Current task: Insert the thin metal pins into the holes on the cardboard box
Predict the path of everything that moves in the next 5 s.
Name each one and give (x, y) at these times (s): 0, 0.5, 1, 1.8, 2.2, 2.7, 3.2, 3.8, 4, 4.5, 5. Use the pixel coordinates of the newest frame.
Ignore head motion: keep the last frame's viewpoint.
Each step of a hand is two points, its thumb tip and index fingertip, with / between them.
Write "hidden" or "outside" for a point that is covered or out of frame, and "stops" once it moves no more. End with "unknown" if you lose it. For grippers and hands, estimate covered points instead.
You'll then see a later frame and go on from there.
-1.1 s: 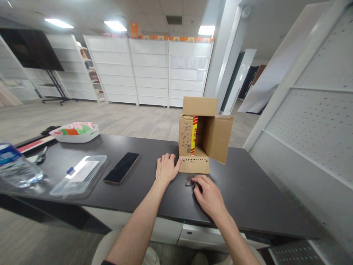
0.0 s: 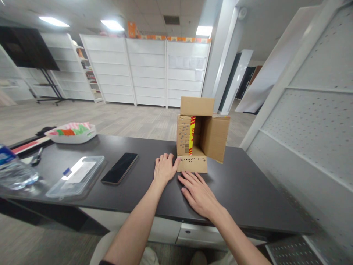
right hand: (185, 189)/(178, 179) (184, 190)/(178, 179) (186, 189)/(180, 178) (188, 189)/(182, 178) (189, 188)/(183, 178) (190, 187)/(183, 178) (193, 185)/(187, 173) (194, 183)/(191, 172) (193, 184)/(190, 172) (192, 183)/(189, 173) (195, 180)/(193, 171)

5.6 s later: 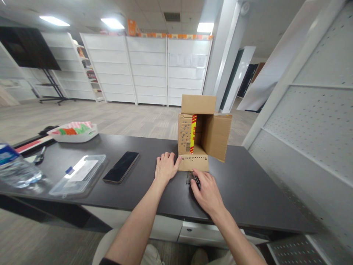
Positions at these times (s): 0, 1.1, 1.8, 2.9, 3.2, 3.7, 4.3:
right hand: (195, 181)/(192, 171) (191, 184)/(187, 172) (190, 186)/(184, 174) stops

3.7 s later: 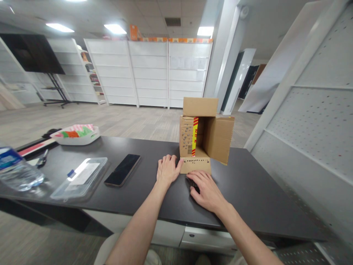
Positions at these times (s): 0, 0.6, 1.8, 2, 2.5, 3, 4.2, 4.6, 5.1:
thin metal pin: hidden hidden (197, 165) (197, 160) (193, 160) (191, 161) (188, 163) hidden hidden
right hand: (194, 187)/(186, 178) (192, 187)/(186, 179) (199, 166)/(194, 166) (200, 159)/(195, 159) (197, 161)/(193, 158) (194, 162)/(190, 160) (190, 165)/(188, 162) (194, 166)/(191, 164) (195, 178)/(192, 174)

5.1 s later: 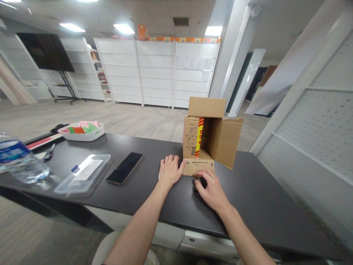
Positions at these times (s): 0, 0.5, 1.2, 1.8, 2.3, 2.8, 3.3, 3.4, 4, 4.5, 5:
thin metal pin: hidden hidden hidden hidden hidden (199, 171) (198, 162) (197, 163) (196, 162) hidden hidden
right hand: (198, 181)/(195, 176) (196, 182)/(193, 180) (192, 186)/(189, 178) (194, 187)/(188, 186) (191, 185)/(188, 186) (199, 172)/(200, 173) (198, 163)/(200, 164) (198, 164)/(200, 165) (196, 165)/(197, 162) (198, 168)/(198, 169) (199, 177)/(196, 175)

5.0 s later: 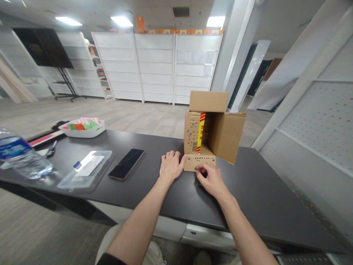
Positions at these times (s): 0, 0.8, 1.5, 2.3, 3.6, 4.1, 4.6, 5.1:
right hand: (200, 173)/(197, 171) (196, 175)/(195, 174) (192, 181)/(190, 179) (185, 185)/(190, 179) (180, 181)/(181, 178) (184, 184)/(182, 183) (184, 183)/(181, 183) (186, 182)/(183, 182)

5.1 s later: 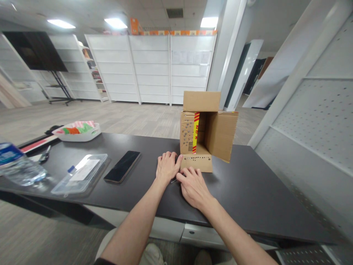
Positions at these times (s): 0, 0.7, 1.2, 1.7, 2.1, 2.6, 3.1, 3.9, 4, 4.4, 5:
thin metal pin: (174, 181) (177, 182) (179, 182) (198, 163) (196, 158) (195, 158) (194, 157) (192, 157) (192, 157) (193, 158) hidden
right hand: (183, 181)/(180, 182) (181, 183)/(180, 183) (184, 180)/(183, 181) (195, 165)/(197, 165) (196, 159)/(197, 159) (195, 159)/(195, 159) (194, 159)/(194, 158) (192, 159)/(193, 155) (193, 159)/(193, 155) (194, 160)/(193, 155) (197, 167)/(194, 164)

